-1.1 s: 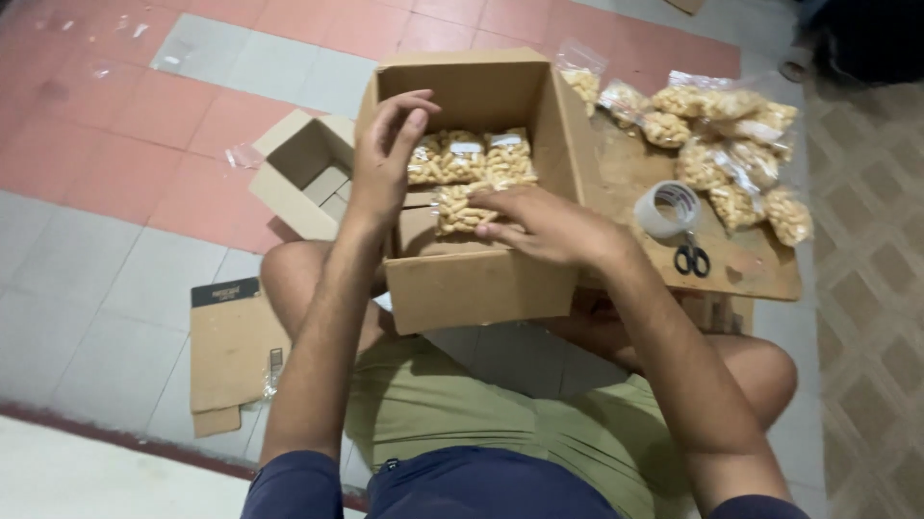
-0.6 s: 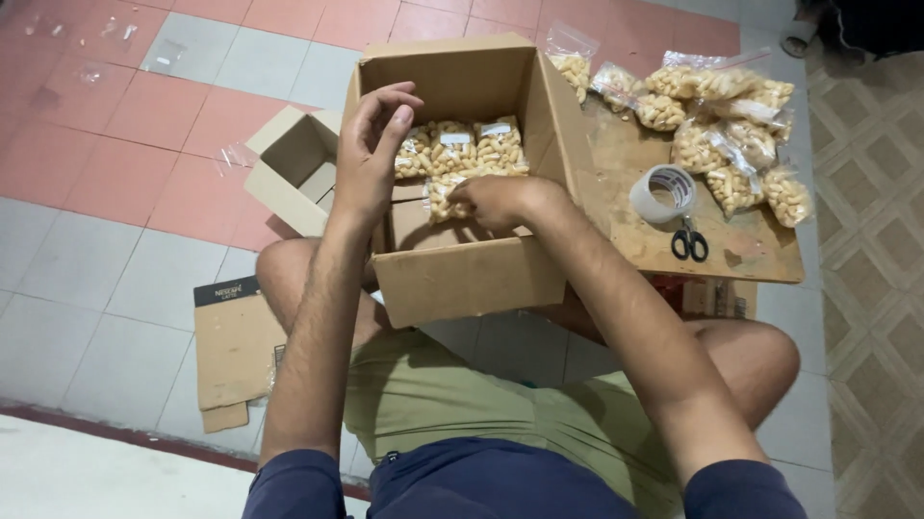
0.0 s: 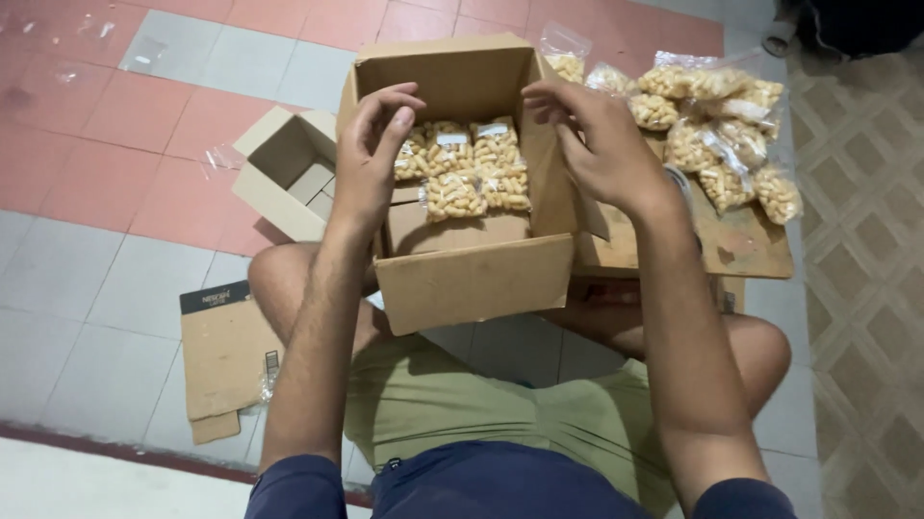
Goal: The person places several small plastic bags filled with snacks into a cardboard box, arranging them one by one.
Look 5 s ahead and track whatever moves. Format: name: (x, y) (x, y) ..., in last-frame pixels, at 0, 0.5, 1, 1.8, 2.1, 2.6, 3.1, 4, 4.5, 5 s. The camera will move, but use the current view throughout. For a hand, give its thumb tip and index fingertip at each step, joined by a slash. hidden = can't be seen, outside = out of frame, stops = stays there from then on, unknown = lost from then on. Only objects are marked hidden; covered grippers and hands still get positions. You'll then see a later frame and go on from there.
small clear zip bag of snacks: (608, 79) (608, 79) (613, 79) (493, 122) (462, 135) (476, 147) (477, 168) (452, 153) (462, 138) (466, 136)
left hand: (407, 110)/(421, 110) (409, 107)/(421, 107) (408, 107)/(423, 109) (453, 148)/(442, 103) (441, 141)/(440, 125) (455, 151)/(453, 113) (446, 153)/(463, 124) (415, 145)/(429, 156) (447, 167)/(427, 138) (452, 171)/(432, 137)
right hand: (556, 130)/(518, 100) (620, 116)/(603, 102) (629, 138)/(605, 99) (531, 76)/(525, 61) (504, 116)/(525, 62) (506, 119)/(503, 104) (505, 133)/(495, 131) (485, 185)/(479, 154) (476, 183)/(497, 150) (480, 165)/(522, 111)

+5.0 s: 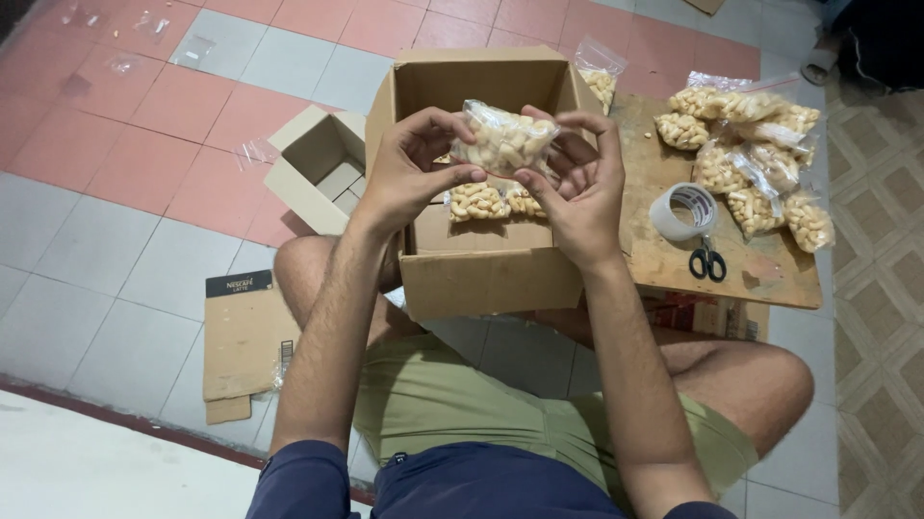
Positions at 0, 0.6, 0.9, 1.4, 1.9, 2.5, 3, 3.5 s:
small clear zip bag of snacks: (505, 140) (502, 147) (497, 116) (419, 213) (424, 206) (431, 204) (432, 202) (445, 203)
left hand: (487, 174)/(470, 140) (489, 179)/(464, 152) (460, 150)/(451, 121) (403, 149)/(407, 123) (416, 154)/(413, 126) (414, 151)/(419, 130) stops
right hand: (515, 169)/(561, 119) (498, 185)/(530, 95) (470, 149)/(485, 96) (422, 226)/(425, 207) (432, 239)/(440, 210) (443, 204)/(439, 195) (449, 205)/(439, 189) (489, 209)/(481, 208)

